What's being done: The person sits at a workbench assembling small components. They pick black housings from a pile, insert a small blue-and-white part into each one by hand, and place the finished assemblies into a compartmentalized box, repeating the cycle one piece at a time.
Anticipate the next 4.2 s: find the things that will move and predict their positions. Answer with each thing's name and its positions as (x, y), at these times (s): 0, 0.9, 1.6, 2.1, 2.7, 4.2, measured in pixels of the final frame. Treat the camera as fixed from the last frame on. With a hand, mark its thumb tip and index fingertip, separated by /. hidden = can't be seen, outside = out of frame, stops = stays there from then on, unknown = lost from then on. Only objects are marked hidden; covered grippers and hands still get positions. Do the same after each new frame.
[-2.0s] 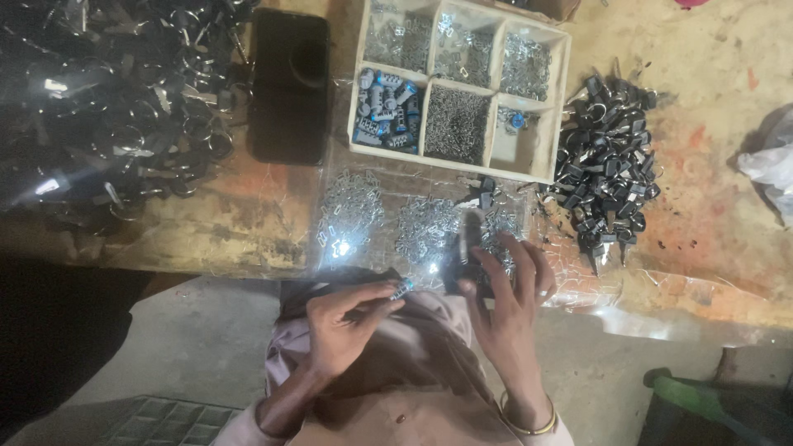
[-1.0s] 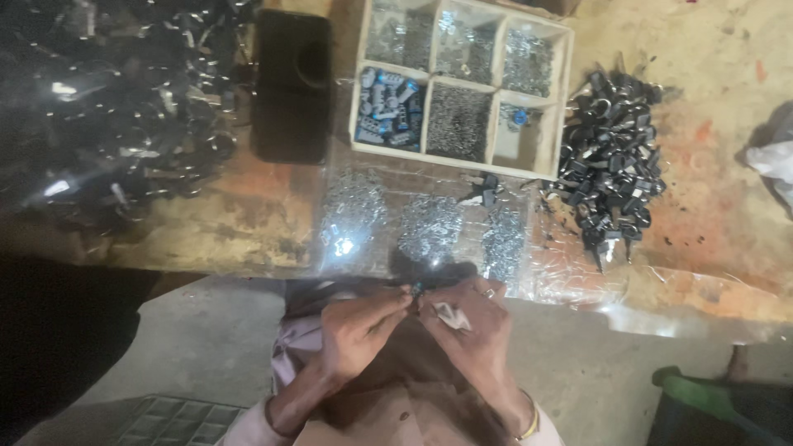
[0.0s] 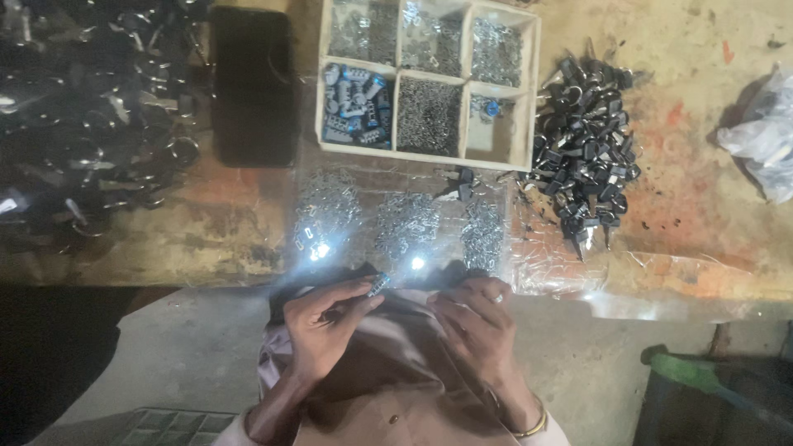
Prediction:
silver lock cylinder with blue end: (378, 285) (364, 278) (375, 270) (379, 268) (339, 269) (384, 286)
left hand: (373, 299)/(364, 286) (359, 292)/(350, 278) (363, 285)/(363, 269) (366, 288)/(365, 270) (332, 286)/(326, 273) (373, 302)/(372, 284)
right hand: (435, 309)/(434, 299) (383, 288)/(377, 262) (406, 273)/(405, 262) (390, 282)/(399, 265) (372, 285)/(372, 258) (448, 298)/(468, 272)

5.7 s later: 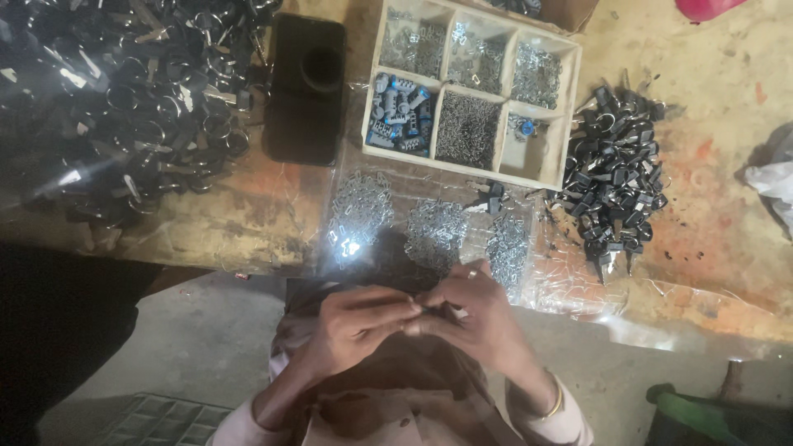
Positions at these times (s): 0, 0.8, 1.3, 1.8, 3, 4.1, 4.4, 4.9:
silver lock cylinder with blue end: hidden hidden hidden hidden (439, 136) (449, 144) (453, 146) (457, 137)
black-headed key: (492, 197) (447, 298) hidden hidden hidden hidden hidden hidden
left hand: (409, 324)/(415, 306) (389, 298)/(400, 287) (402, 356)/(389, 327) (398, 353)/(390, 320) (434, 144)/(443, 127) (447, 156)/(446, 137) (449, 156)/(451, 136) (447, 151)/(450, 132)
right hand: (414, 329)/(426, 309) (451, 308)/(449, 290) (495, 279)/(491, 285) (544, 207)/(558, 200) (499, 197)/(499, 181) (468, 148)/(460, 135) (469, 148)/(462, 132) (471, 151)/(476, 140)

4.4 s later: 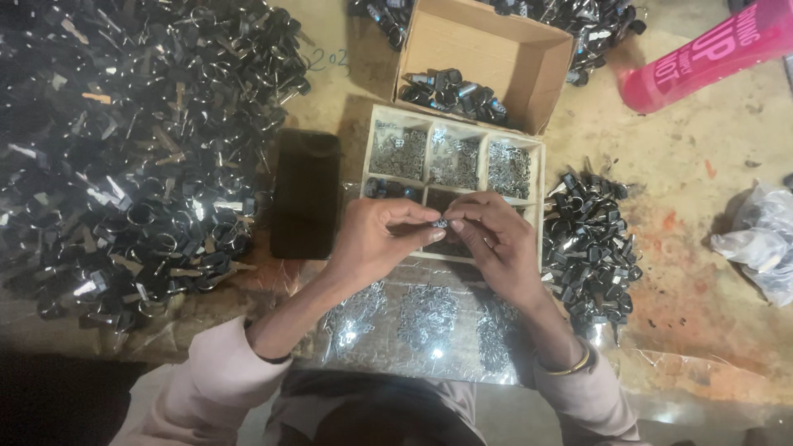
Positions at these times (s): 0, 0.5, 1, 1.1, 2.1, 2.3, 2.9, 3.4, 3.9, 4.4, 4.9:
right hand: (455, 226)/(448, 212) (457, 225)/(462, 216) (457, 221)/(448, 215) (456, 223)/(446, 217) (450, 225)/(444, 219) (447, 227)/(441, 221) (450, 232)/(441, 222) (465, 220)/(469, 211) (456, 220)/(452, 216) stops

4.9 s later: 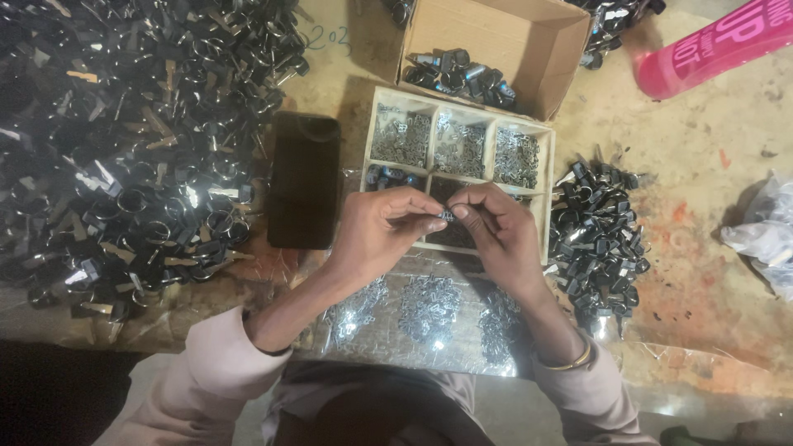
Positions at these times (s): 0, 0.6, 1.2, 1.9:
right hand: (457, 212)/(454, 205) (459, 211)/(454, 202) (469, 205)/(470, 195) (461, 226)/(447, 196)

